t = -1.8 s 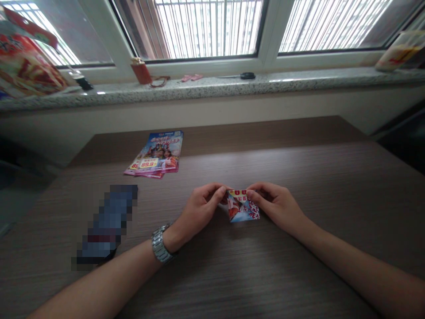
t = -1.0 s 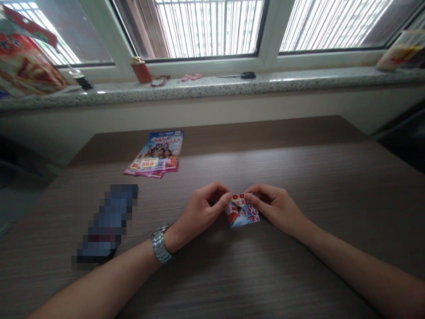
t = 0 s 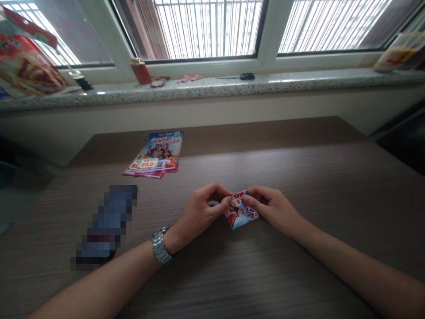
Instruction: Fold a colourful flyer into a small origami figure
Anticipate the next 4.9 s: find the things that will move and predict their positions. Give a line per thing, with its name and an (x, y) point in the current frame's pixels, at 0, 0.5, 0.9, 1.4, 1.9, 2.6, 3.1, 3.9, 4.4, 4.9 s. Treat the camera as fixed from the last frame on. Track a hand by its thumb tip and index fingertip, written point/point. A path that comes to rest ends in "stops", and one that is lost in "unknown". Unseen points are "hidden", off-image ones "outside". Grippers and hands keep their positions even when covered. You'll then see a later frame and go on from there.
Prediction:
right hand: (242, 199)/(240, 204) (241, 201)/(243, 211) (241, 199)/(239, 202) (240, 205)/(239, 211) (241, 202)/(238, 204) (241, 203)/(239, 206) (245, 196)/(242, 197) (247, 192)/(243, 199) (249, 188)/(247, 201) (246, 190)/(241, 194)

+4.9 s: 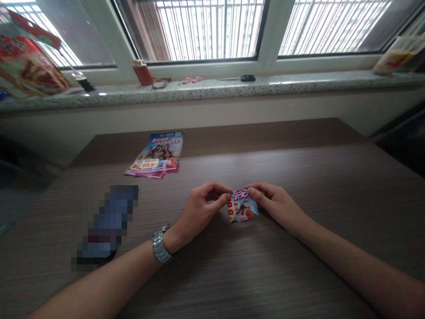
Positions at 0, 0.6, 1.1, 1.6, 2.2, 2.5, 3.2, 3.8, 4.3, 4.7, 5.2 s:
right hand: (246, 190)/(241, 195) (242, 199)/(242, 203) (242, 202)/(242, 202) (241, 205)/(242, 203) (240, 205)/(241, 204) (243, 199)/(242, 203) (247, 193)/(245, 199) (250, 189)/(247, 201) (243, 198)/(241, 200) stops

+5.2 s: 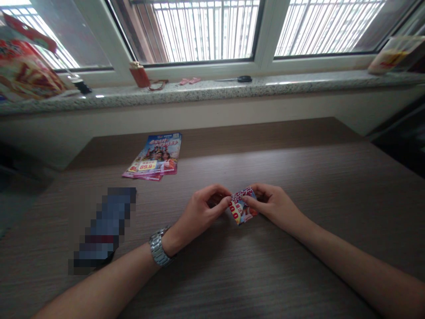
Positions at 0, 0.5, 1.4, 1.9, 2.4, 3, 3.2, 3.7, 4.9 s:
folded colourful flyer: (243, 205) (238, 201) (235, 197) stops
left hand: (232, 200)/(233, 201) (228, 202)/(230, 195) (229, 205)/(234, 201) (235, 224)/(241, 205) (234, 226)/(244, 206) (231, 221)/(238, 202) (230, 218)/(238, 201) (229, 214)/(239, 201) (234, 224)/(244, 205)
right hand: (240, 199)/(241, 200) (243, 197)/(240, 188) (240, 206)/(232, 199) (246, 204)/(235, 198) (246, 203)/(234, 198) (247, 208)/(233, 201) (249, 211)/(233, 202) (255, 222)/(240, 212) (246, 197)/(234, 185)

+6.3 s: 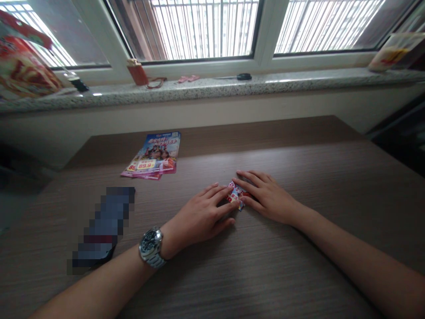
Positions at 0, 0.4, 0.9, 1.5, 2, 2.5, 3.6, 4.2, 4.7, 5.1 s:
left hand: (233, 220)/(242, 203) (231, 213)/(235, 199) (225, 203)/(231, 192) (225, 203)/(230, 195) (226, 203)/(231, 195) (226, 204)/(231, 196) (221, 194)/(222, 185) (221, 193)/(225, 186) (226, 203)/(233, 193) (227, 204)/(234, 194)
right hand: (243, 198)/(233, 182) (243, 197)/(236, 180) (245, 197)/(237, 182) (244, 204)/(234, 194) (244, 204)/(234, 195) (244, 203)/(235, 196) (249, 195)/(241, 189) (247, 194)/(239, 186) (244, 194)/(238, 189) (244, 196)/(239, 191)

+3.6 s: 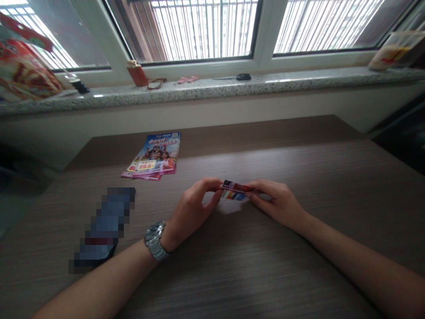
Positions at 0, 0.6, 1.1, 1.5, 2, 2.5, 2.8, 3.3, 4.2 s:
left hand: (220, 194)/(221, 186) (221, 194)/(224, 186) (226, 203)/(232, 193) (226, 204)/(233, 194) (227, 204)/(234, 193) (224, 201)/(230, 190) (224, 202)/(231, 189) (222, 199)/(230, 189) (224, 203)/(233, 189)
right hand: (248, 195)/(241, 189) (246, 195)/(238, 186) (244, 194)/(238, 189) (243, 196)/(238, 191) (243, 200)/(233, 189) (244, 200)/(232, 192) stops

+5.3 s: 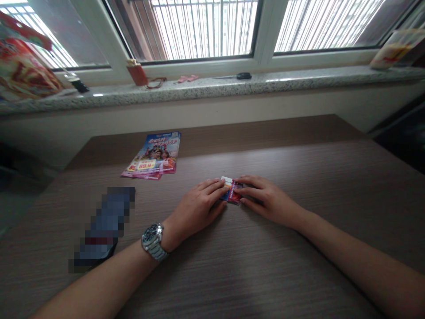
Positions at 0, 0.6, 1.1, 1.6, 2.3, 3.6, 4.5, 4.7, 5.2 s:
left hand: (224, 203)/(233, 189) (226, 205)/(234, 191) (228, 206)/(236, 194) (228, 206)/(234, 197) (228, 207)/(235, 201) (226, 203)/(230, 198) (224, 196)/(226, 192) (224, 194)/(225, 193) (224, 193)/(227, 189)

